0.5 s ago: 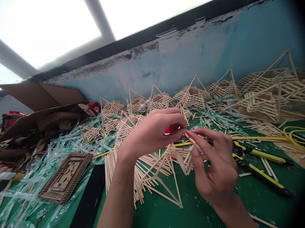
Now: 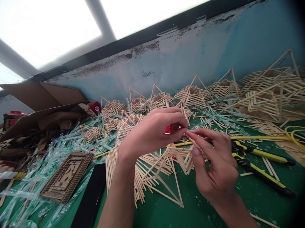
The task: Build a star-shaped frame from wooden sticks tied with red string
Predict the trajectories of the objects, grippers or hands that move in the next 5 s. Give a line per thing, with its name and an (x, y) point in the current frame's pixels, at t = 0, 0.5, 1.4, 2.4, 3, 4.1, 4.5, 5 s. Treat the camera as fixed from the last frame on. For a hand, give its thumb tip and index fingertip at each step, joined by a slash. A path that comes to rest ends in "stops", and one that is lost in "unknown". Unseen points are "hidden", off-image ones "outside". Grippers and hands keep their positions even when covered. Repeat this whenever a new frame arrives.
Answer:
star-shaped wooden stick frame: (183, 151) (183, 151) (190, 157) (189, 157) (189, 160) (189, 160) (189, 157) (187, 154)
left hand: (185, 128)/(186, 135) (186, 129)/(187, 134) (194, 136)/(192, 141) (194, 134)/(192, 140) (189, 136)/(185, 145) (187, 140)/(186, 146) (186, 140)/(186, 147) (186, 136)/(182, 142)
right hand: (197, 149)/(188, 132) (195, 148)/(187, 132) (194, 143)/(195, 141) (193, 143)/(192, 143) (191, 145)/(190, 144) (190, 146)/(189, 143) (189, 146)/(190, 144) (199, 135)/(207, 118)

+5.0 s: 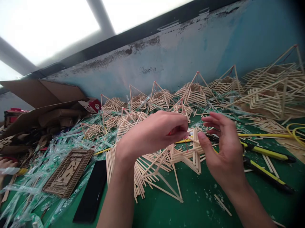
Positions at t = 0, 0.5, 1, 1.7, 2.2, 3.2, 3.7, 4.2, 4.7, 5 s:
star-shaped wooden stick frame: (187, 151) (186, 149) (195, 168) (180, 171) (170, 176) (160, 182) (160, 183) (159, 179) (160, 177) (159, 176)
left hand: (186, 133)/(182, 139) (192, 126)/(187, 135) (173, 121)/(177, 130) (172, 125)/(177, 135) (174, 125)/(178, 136) (178, 128)/(180, 137) (175, 125)/(179, 136) (171, 122)/(176, 134) (170, 121)/(176, 132) (172, 122)/(175, 131)
right hand: (199, 132)/(208, 115) (190, 135)/(192, 121) (191, 150)/(190, 141) (178, 158)/(180, 147) (169, 162)/(171, 150) (162, 170)/(161, 156) (164, 169)/(162, 160) (166, 169)/(165, 155) (168, 166)/(166, 152) (168, 166)/(167, 158)

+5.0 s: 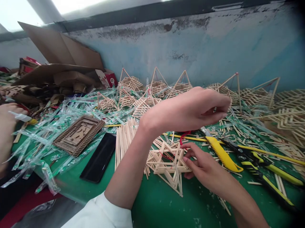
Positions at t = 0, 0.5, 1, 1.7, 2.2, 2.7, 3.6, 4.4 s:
star-shaped wooden stick frame: (168, 162) (165, 168) (166, 168) (165, 168) (166, 166) (167, 166) (169, 164) (171, 165)
left hand: (223, 112)/(216, 124) (220, 113)/(216, 124) (219, 113)/(216, 125) (216, 113)/(213, 125) (217, 116)/(212, 125) (217, 115)/(210, 126) (161, 143)/(165, 148) (162, 155)/(160, 158)
right hand: (182, 156)/(178, 149) (181, 158)/(181, 160) (183, 158)/(178, 159) (178, 158)/(180, 161) (180, 156)/(183, 162) (181, 156)/(184, 162) (186, 150)/(186, 156) (190, 148)/(189, 153)

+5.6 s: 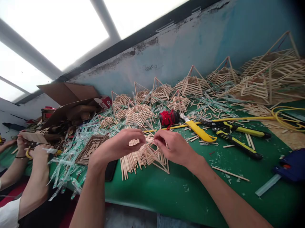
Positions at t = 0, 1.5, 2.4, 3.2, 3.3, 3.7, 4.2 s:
left hand: (144, 142)/(145, 147) (147, 144)/(147, 148) (145, 145)/(147, 149) (145, 150)/(145, 156) (145, 151)/(146, 156) (146, 153)/(152, 154) (147, 154)/(151, 153)
right hand: (156, 141)/(155, 142) (163, 147)/(169, 148) (160, 146)/(170, 149) (151, 155)/(154, 151) (150, 155)/(155, 151) (151, 154)/(155, 150) (152, 153)/(156, 150)

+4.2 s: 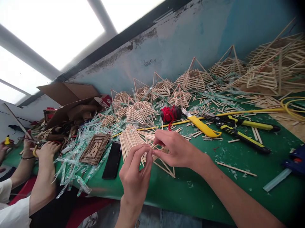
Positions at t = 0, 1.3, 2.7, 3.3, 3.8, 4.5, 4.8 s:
star-shaped wooden stick frame: (156, 149) (154, 144) (155, 145) (156, 143) (157, 145) (158, 144) (161, 145)
left hand: (148, 151)/(153, 151) (150, 152)/(153, 150) (154, 148)/(155, 145) (156, 148)/(155, 145) (157, 146)/(154, 148) (156, 148)/(152, 149) (156, 149)/(153, 149)
right hand: (154, 150)/(158, 147) (156, 149)/(155, 155) (159, 148)/(160, 153) (163, 141)/(161, 141) (160, 144)/(156, 148) (164, 138)/(163, 142) (169, 128)/(167, 131)

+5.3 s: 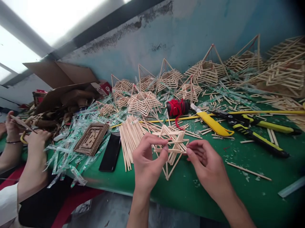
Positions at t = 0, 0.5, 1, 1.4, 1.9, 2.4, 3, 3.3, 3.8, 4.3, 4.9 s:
star-shaped wooden stick frame: (172, 146) (172, 146) (170, 145) (170, 144) (169, 144) (168, 147) (168, 151) (168, 155) (171, 161) (169, 160) (168, 161)
left hand: (167, 146)/(168, 144) (168, 145)/(167, 144) (167, 146)/(167, 145) (168, 146)/(168, 145) (168, 150)/(159, 141) (152, 152)/(152, 151) (155, 152)/(156, 153) (155, 155)/(156, 160) (148, 153)/(152, 152) (157, 165)/(154, 153) (167, 181)/(154, 154)
right hand: (187, 149)/(189, 147) (180, 149)/(183, 149) (180, 150)/(183, 152) (180, 150)/(183, 153) (180, 152)/(184, 152) (178, 154)/(185, 154) (177, 152)/(182, 157) (181, 151)/(184, 154) (187, 150)/(189, 153) (184, 150)/(185, 151) (185, 150)/(184, 150)

